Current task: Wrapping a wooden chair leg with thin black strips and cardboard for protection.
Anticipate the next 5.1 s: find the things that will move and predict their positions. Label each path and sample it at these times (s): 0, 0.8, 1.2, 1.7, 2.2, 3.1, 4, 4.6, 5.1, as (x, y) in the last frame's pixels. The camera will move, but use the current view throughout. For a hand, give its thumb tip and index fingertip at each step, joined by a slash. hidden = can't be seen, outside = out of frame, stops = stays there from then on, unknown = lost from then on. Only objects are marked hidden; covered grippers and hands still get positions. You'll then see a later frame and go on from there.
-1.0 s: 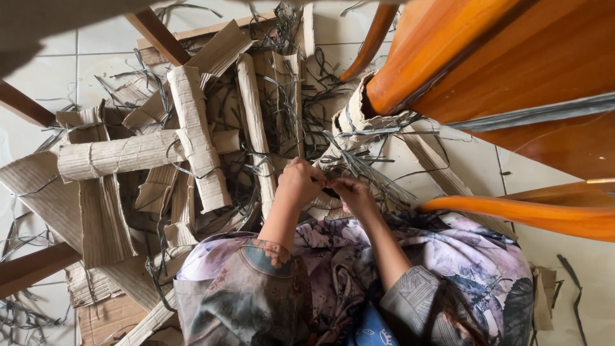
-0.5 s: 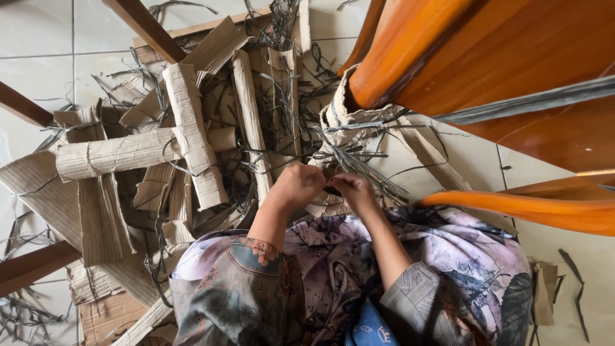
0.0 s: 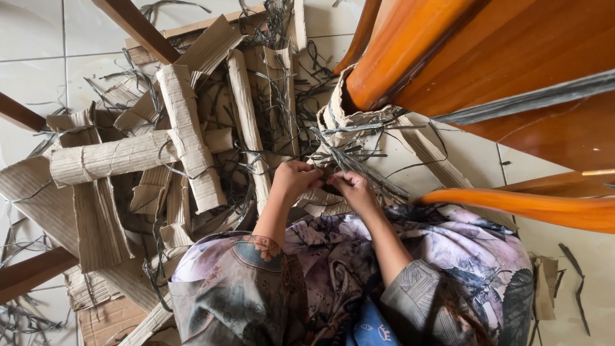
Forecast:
left hand: (321, 177)/(318, 179) (309, 161)/(309, 165) (321, 172)/(324, 175) (329, 177)/(323, 168) (324, 177)/(323, 173) (319, 177)/(317, 180) (319, 177)/(321, 175) (311, 173)/(309, 171) (300, 169)/(303, 164)
right hand: (332, 178)/(330, 178) (337, 172)/(344, 191) (341, 178)/(346, 186) (335, 186)/(335, 192) (334, 177)/(338, 183) (325, 178)/(323, 171) (322, 176)/(325, 183) (333, 174)/(342, 183) (336, 212)/(337, 202)

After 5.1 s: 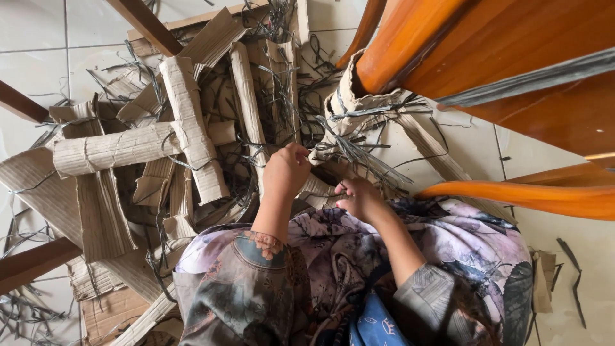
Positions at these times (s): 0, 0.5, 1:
thin black tying strip: (325, 173) (349, 184) (394, 200)
left hand: (303, 162)/(307, 157) (318, 177)/(315, 158) (348, 210)/(350, 197)
right hand: (338, 206)/(339, 196) (385, 198)/(382, 195) (437, 221)/(434, 214)

